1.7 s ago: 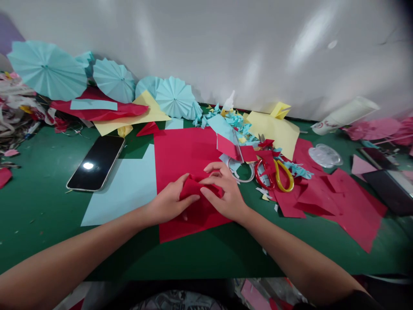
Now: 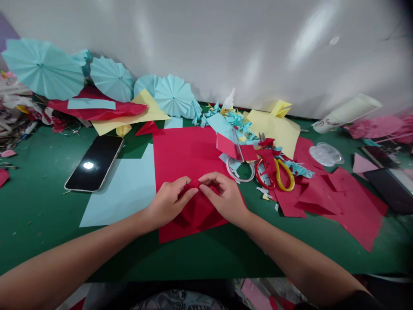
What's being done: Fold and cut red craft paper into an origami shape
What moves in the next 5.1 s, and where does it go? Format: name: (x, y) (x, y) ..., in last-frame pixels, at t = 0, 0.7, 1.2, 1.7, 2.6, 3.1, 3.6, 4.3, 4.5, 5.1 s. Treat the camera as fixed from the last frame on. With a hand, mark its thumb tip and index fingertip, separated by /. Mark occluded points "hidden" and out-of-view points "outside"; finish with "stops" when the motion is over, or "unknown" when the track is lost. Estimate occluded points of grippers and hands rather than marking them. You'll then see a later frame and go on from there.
small folded red paper: (196, 196) (197, 202) (199, 201) (201, 199) (207, 182) (207, 184) (206, 183) (206, 186) (198, 170) (196, 168)
left hand: (195, 187)/(189, 193) (198, 191)/(190, 199) (200, 202)/(199, 201) (202, 205)/(199, 204) (202, 191)/(193, 198) (202, 195)/(196, 204) (200, 195)/(195, 205) (203, 195)/(199, 211) (197, 180)/(195, 193) (197, 184)/(196, 197)
right hand: (200, 186)/(199, 182) (198, 187)/(200, 188) (197, 186)/(199, 187) (201, 184)/(203, 189) (218, 166)/(223, 178) (218, 166)/(224, 178) (198, 187)/(199, 181) (217, 164)/(219, 174) (233, 156)/(218, 172) (193, 190)/(202, 201)

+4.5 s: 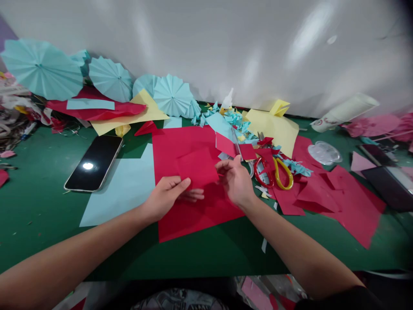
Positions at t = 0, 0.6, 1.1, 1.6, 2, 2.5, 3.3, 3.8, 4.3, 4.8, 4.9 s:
small folded red paper: (197, 169) (196, 168) (201, 166) (197, 169) (195, 170) (205, 190) (199, 188) (200, 187) (198, 186) stops
left hand: (196, 179)/(194, 192) (196, 183)/(195, 196) (175, 158)/(185, 168) (195, 187)/(173, 201) (196, 187)/(192, 204) (200, 204)/(191, 219) (184, 185)/(191, 179) (193, 194)/(198, 174) (197, 198)/(193, 177) (196, 204)/(191, 182) (196, 203)/(191, 182)
right hand: (232, 155)/(217, 171) (192, 189)/(202, 200) (197, 184)/(201, 198) (195, 188)/(199, 193) (216, 166)/(223, 178) (208, 174)/(215, 182) (207, 177)/(206, 173) (200, 182)/(202, 174) (201, 181)/(210, 177) stops

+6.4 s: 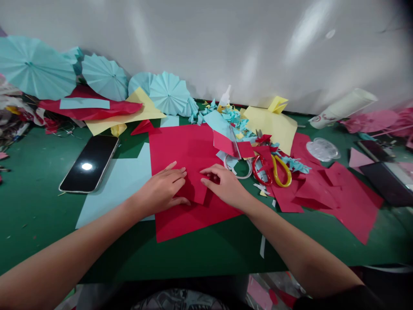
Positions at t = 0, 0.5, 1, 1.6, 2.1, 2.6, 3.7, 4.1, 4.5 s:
small folded red paper: (194, 187) (196, 184) (197, 177) (199, 175) (201, 176) (201, 175) (201, 178) (199, 178) (198, 178)
left hand: (190, 201)/(186, 183) (192, 200)/(185, 188) (193, 200)/(190, 186) (184, 199)/(194, 193) (182, 203)/(194, 196) (183, 203)/(196, 194) (192, 210)/(198, 192) (191, 206)/(196, 195) (190, 204)/(195, 194)
right hand: (202, 178)/(200, 173) (202, 179)/(199, 167) (204, 176)/(199, 174) (206, 186)/(200, 178) (204, 179)/(199, 177) (201, 172)/(196, 172) (202, 180)/(197, 164) (201, 178)/(206, 166) (199, 177)/(205, 171)

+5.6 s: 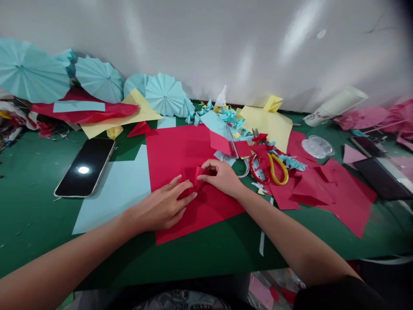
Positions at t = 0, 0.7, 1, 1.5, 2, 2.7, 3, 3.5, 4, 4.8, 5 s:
small folded red paper: (196, 179) (195, 179) (195, 179) (196, 179) (200, 190) (197, 198) (197, 194) (193, 195) stops
left hand: (184, 206)/(198, 195) (183, 208)/(197, 198) (183, 209)/(196, 197) (185, 208)/(196, 197) (189, 223)/(204, 211) (187, 211)/(194, 202) (188, 209)/(188, 207) (191, 221)/(188, 205) stops
right hand: (196, 177)/(201, 173) (197, 171)/(202, 175) (198, 169)/(202, 174) (197, 171)/(204, 172) (196, 179)/(198, 177) (195, 191)/(194, 184) (193, 198)/(194, 182) (194, 195)/(194, 182) stops

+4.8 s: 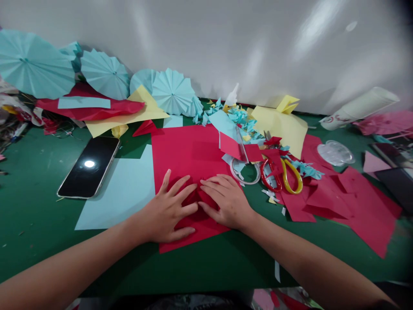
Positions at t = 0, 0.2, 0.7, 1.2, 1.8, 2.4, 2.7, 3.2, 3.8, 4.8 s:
small folded red paper: (199, 201) (200, 202) (203, 200) (207, 206) (206, 200) stops
left hand: (196, 230)/(194, 210) (196, 229)/(194, 209) (195, 227)/(195, 213) (202, 237)/(214, 220) (204, 240)/(217, 216) (205, 241)/(218, 221) (206, 241)/(220, 223) stops
right hand: (200, 202)/(198, 188) (201, 201)/(198, 187) (199, 201)/(199, 178) (199, 198)/(200, 179) (206, 186)/(209, 191) (206, 185)/(209, 191) (205, 185)/(210, 191) (209, 186)/(212, 191) stops

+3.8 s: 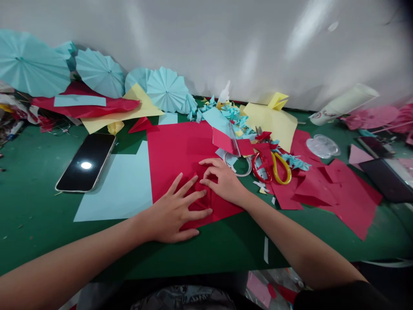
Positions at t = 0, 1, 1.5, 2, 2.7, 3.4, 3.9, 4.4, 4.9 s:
left hand: (198, 231)/(212, 213) (197, 230)/(212, 213) (197, 232)/(212, 213) (197, 233)/(212, 213) (198, 234)/(212, 213) (202, 234)/(211, 203) (201, 236)/(212, 202) (198, 239)/(215, 208) (199, 240)/(215, 208)
right hand: (201, 179)/(206, 182) (203, 178)/(205, 181) (202, 178)/(204, 182) (199, 181)/(203, 179) (196, 167)/(199, 168) (196, 167)/(199, 168) (196, 167)/(200, 169) (201, 169)/(200, 167) (204, 191)/(198, 164)

